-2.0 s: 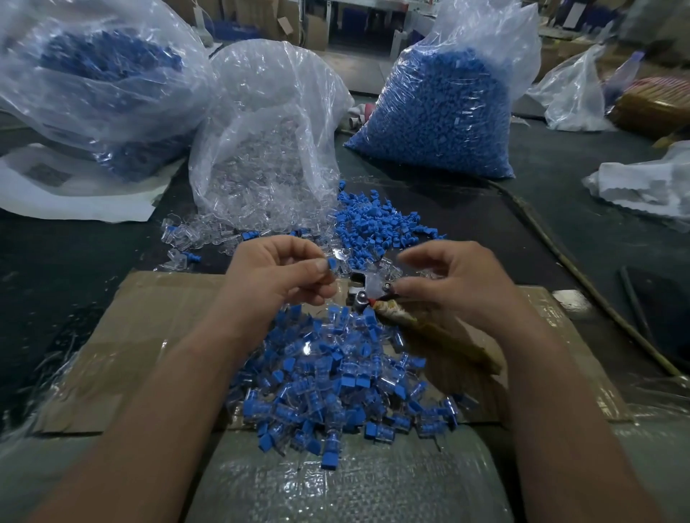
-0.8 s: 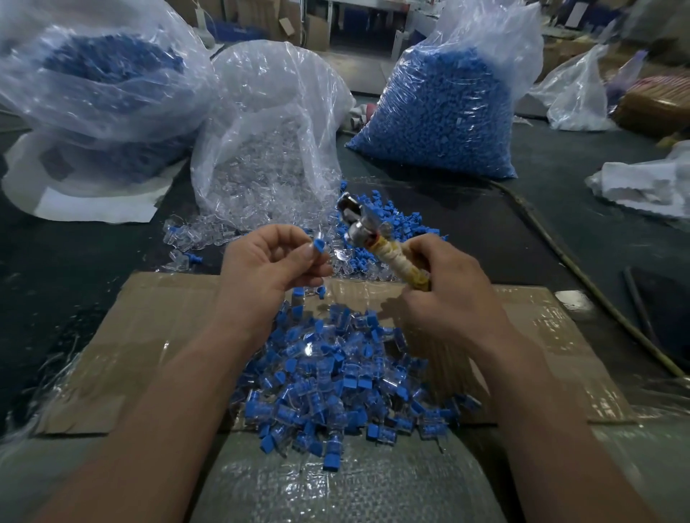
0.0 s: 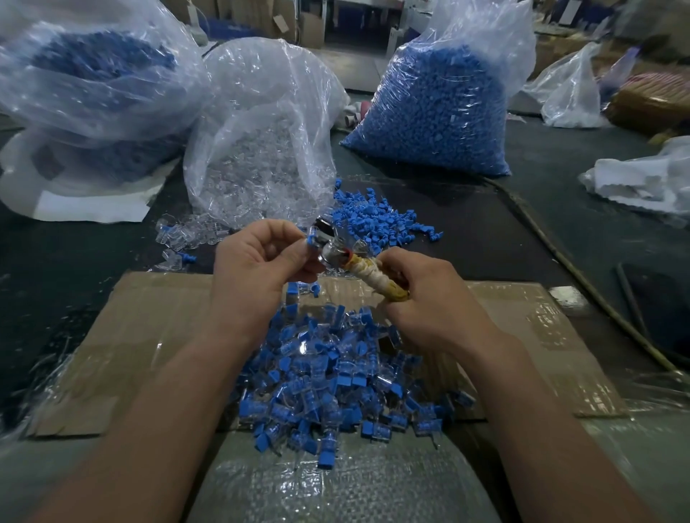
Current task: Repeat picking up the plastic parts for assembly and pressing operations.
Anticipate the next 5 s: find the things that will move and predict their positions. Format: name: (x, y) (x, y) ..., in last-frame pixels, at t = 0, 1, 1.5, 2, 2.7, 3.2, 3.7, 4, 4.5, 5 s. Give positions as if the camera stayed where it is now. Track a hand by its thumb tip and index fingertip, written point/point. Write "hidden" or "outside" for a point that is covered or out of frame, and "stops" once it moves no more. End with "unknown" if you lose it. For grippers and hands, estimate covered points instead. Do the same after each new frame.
pliers with taped handle: (377, 276) (409, 278) (411, 300) (411, 310) stops
blue and clear plastic assembly: (312, 239) (310, 274) hidden hidden hidden hidden hidden hidden hidden hidden
clear plastic housing: hidden hidden hidden hidden (297, 232) (301, 249) (308, 249) (312, 249) (321, 251) (334, 261)
small blue plastic insert: hidden hidden hidden hidden hidden hidden hidden hidden (363, 257) (340, 258)
left hand: (312, 244)/(311, 242) (301, 272)/(305, 273) (274, 247)/(277, 252) (288, 237)/(290, 216) (290, 238)/(303, 229) (303, 249)/(303, 254) (305, 250)/(310, 248) (307, 253)/(312, 251) (316, 253)/(318, 250) (334, 259)/(341, 250)
right hand: (374, 303)/(369, 278) (415, 299)/(400, 273) (417, 322)/(402, 287) (402, 336)/(403, 282) (397, 306)/(397, 274) (385, 248)/(377, 230) (387, 243)/(382, 224) (391, 240)/(388, 237) (359, 239)/(362, 248) (332, 260)/(345, 271)

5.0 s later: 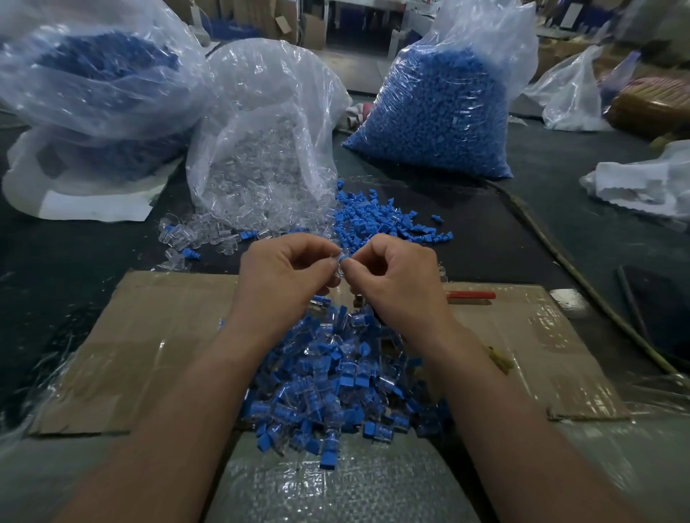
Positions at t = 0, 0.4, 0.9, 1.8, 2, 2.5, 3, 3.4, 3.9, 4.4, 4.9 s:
pliers with taped handle: (448, 300) (448, 300) (448, 300) (410, 310) (413, 310) (424, 255) (387, 277) (388, 278) (388, 280) (386, 280) (398, 276)
clear plastic housing: (337, 262) (335, 257) (339, 262) (337, 255) (338, 255) (334, 252) (329, 245) (333, 248) stops
small blue plastic insert: (343, 259) (339, 262) (346, 265) (328, 253) (328, 254) (324, 249) (322, 242) (326, 245) (328, 250) (327, 250) (323, 247)
left hand: (338, 260)/(344, 251) (337, 264)/(336, 260) (337, 269)/(340, 263) (327, 259)/(323, 252) (325, 260)/(323, 255) (321, 254)/(319, 248) (317, 247)/(319, 243) (321, 250)/(323, 246) (324, 252)/(326, 248) (319, 252)/(324, 249) (316, 248)/(320, 244)
right hand: (335, 261)/(348, 272) (333, 275)/(330, 242) (347, 269)/(341, 243) (412, 343)/(404, 283) (410, 333)/(404, 287) (422, 273)/(413, 268) (371, 299)/(380, 275) (371, 300)/(379, 274) (375, 305)/(379, 283) (381, 299)/(383, 291) (395, 295)/(385, 270)

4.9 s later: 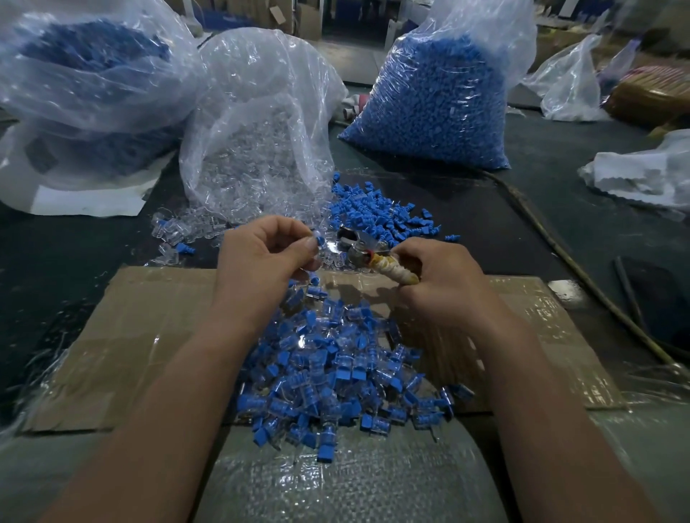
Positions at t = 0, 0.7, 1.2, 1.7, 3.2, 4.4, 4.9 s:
pliers with taped handle: (396, 270) (408, 284) (402, 298) (404, 292) (381, 303) stops
clear plastic housing: hidden hidden hidden hidden (308, 247) (321, 254) (326, 250)
small blue plastic insert: hidden hidden hidden hidden hidden (368, 239) (331, 259)
left hand: (311, 241)/(315, 238) (326, 286)/(323, 289) (262, 229)/(263, 228) (272, 235)/(275, 214) (304, 248)/(305, 243) (313, 257)/(318, 250) (320, 253)/(322, 248)
right hand: (392, 288)/(382, 264) (386, 306)/(405, 263) (374, 316)/(383, 269) (378, 288)/(386, 267) (420, 243)/(411, 228) (367, 237)/(358, 203) (324, 263)/(326, 248)

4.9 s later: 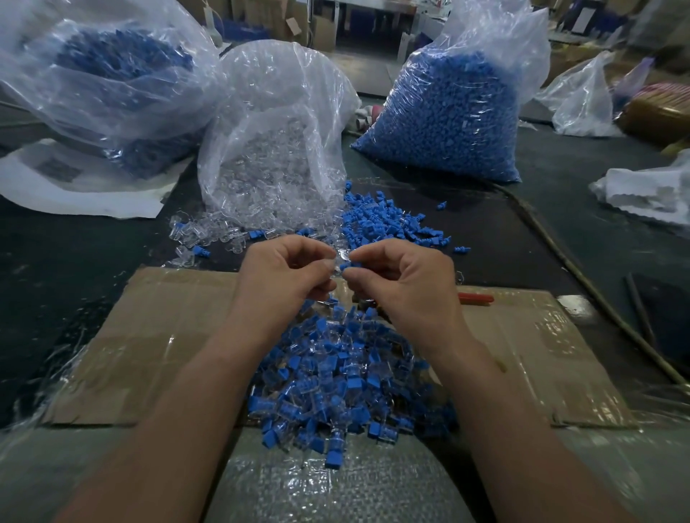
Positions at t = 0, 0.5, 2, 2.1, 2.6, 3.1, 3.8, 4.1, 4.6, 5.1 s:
pliers with taped handle: (458, 301) (458, 301) (458, 301) (458, 301) (458, 301) (413, 311) (405, 260) (395, 276) (390, 281) (387, 280)
clear plastic housing: (341, 258) (343, 262) (345, 263) (349, 268) (348, 265) (350, 262) (324, 237) (329, 238) (336, 247) (332, 244)
small blue plastic insert: (345, 266) (349, 269) (352, 270) (356, 274) (355, 276) (342, 261) (324, 243) stops
left hand: (334, 260)/(337, 256) (342, 269)/(346, 262) (347, 274)/(347, 268) (351, 275)/(350, 271) (350, 277)/(352, 274) (338, 263)/(337, 260) (318, 247)/(320, 244) (323, 247)/(325, 242) (328, 251)/(330, 248) (320, 248)/(324, 245)
right hand: (339, 270)/(341, 256) (342, 277)/(341, 251) (350, 275)/(343, 250) (355, 270)/(344, 255) (352, 270)/(346, 263) (406, 345)/(407, 282) (405, 281)/(401, 258) (388, 298)/(387, 270) (383, 307)/(380, 280) (385, 305)/(386, 289)

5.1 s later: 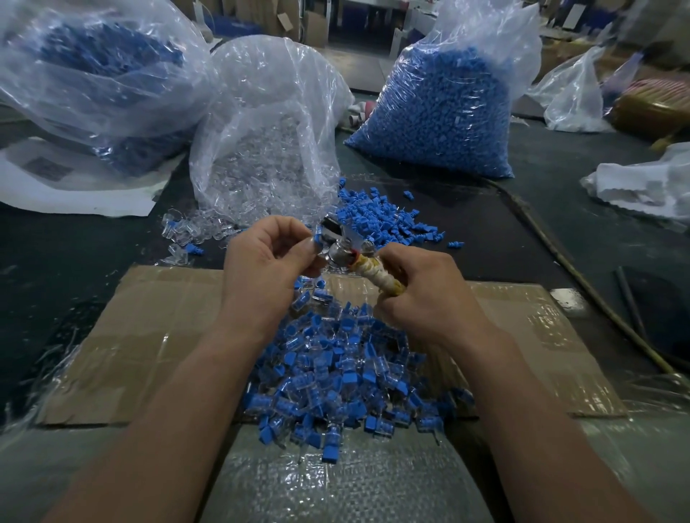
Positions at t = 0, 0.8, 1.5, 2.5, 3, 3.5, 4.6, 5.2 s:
pliers with taped handle: (379, 275) (408, 298) (403, 305) (402, 310) stops
clear plastic housing: hidden hidden hidden (323, 238) (327, 251) (329, 255) (332, 257) (339, 255)
left hand: (312, 244)/(316, 241) (333, 305)/(339, 297) (316, 255)/(319, 246) (318, 247)/(327, 225) (325, 257)/(320, 245) (334, 268)/(326, 244) (329, 261)/(323, 254) (337, 269)/(336, 258)
right hand: (378, 301)/(379, 285) (396, 323)/(388, 272) (383, 311)/(383, 272) (446, 243)/(446, 250) (397, 234)/(391, 234) (399, 248)/(386, 247) (391, 230)/(391, 238) (356, 254)/(348, 236)

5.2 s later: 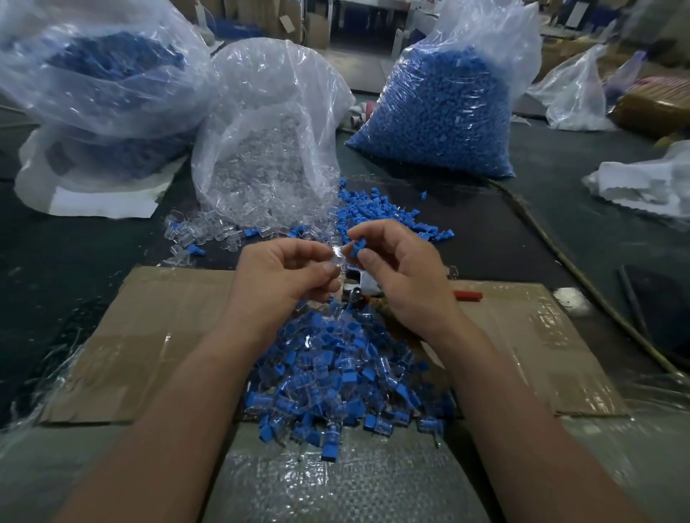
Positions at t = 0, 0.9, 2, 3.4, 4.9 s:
pliers with taped handle: (388, 302) (388, 302) (388, 302) (403, 308) (382, 277)
small blue plastic insert: (358, 247) (341, 262) (344, 268) (329, 255) (323, 246)
left hand: (336, 268)/(335, 257) (335, 272)/(337, 259) (336, 269)/(339, 264) (323, 259)/(328, 253) (319, 248)/(323, 244)
right hand: (355, 253)/(347, 236) (342, 265)/(333, 239) (335, 279)/(332, 250) (401, 341)/(392, 283) (381, 295)/(376, 281)

